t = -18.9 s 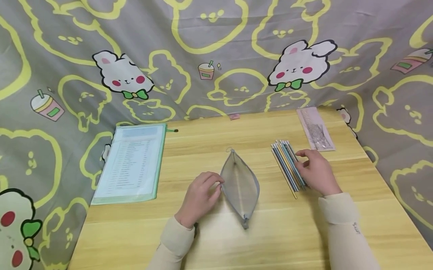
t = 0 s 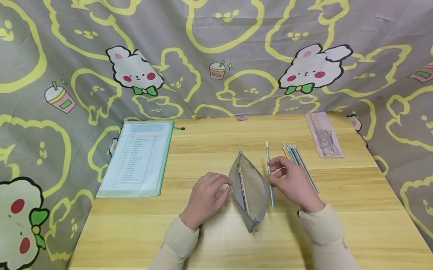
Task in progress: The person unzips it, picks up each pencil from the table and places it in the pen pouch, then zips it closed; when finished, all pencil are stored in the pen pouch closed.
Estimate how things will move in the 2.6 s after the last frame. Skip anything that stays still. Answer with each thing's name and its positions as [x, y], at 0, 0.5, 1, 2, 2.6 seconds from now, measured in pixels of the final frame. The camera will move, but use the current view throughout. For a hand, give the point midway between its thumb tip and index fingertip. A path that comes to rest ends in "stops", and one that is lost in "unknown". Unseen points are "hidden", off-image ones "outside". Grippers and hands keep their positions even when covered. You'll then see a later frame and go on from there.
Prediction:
teal pencil: [270, 175] [257, 180] [253, 186] [251, 190] [248, 191]
right hand: [271, 172] [257, 179] [253, 185] [249, 189] [246, 190]

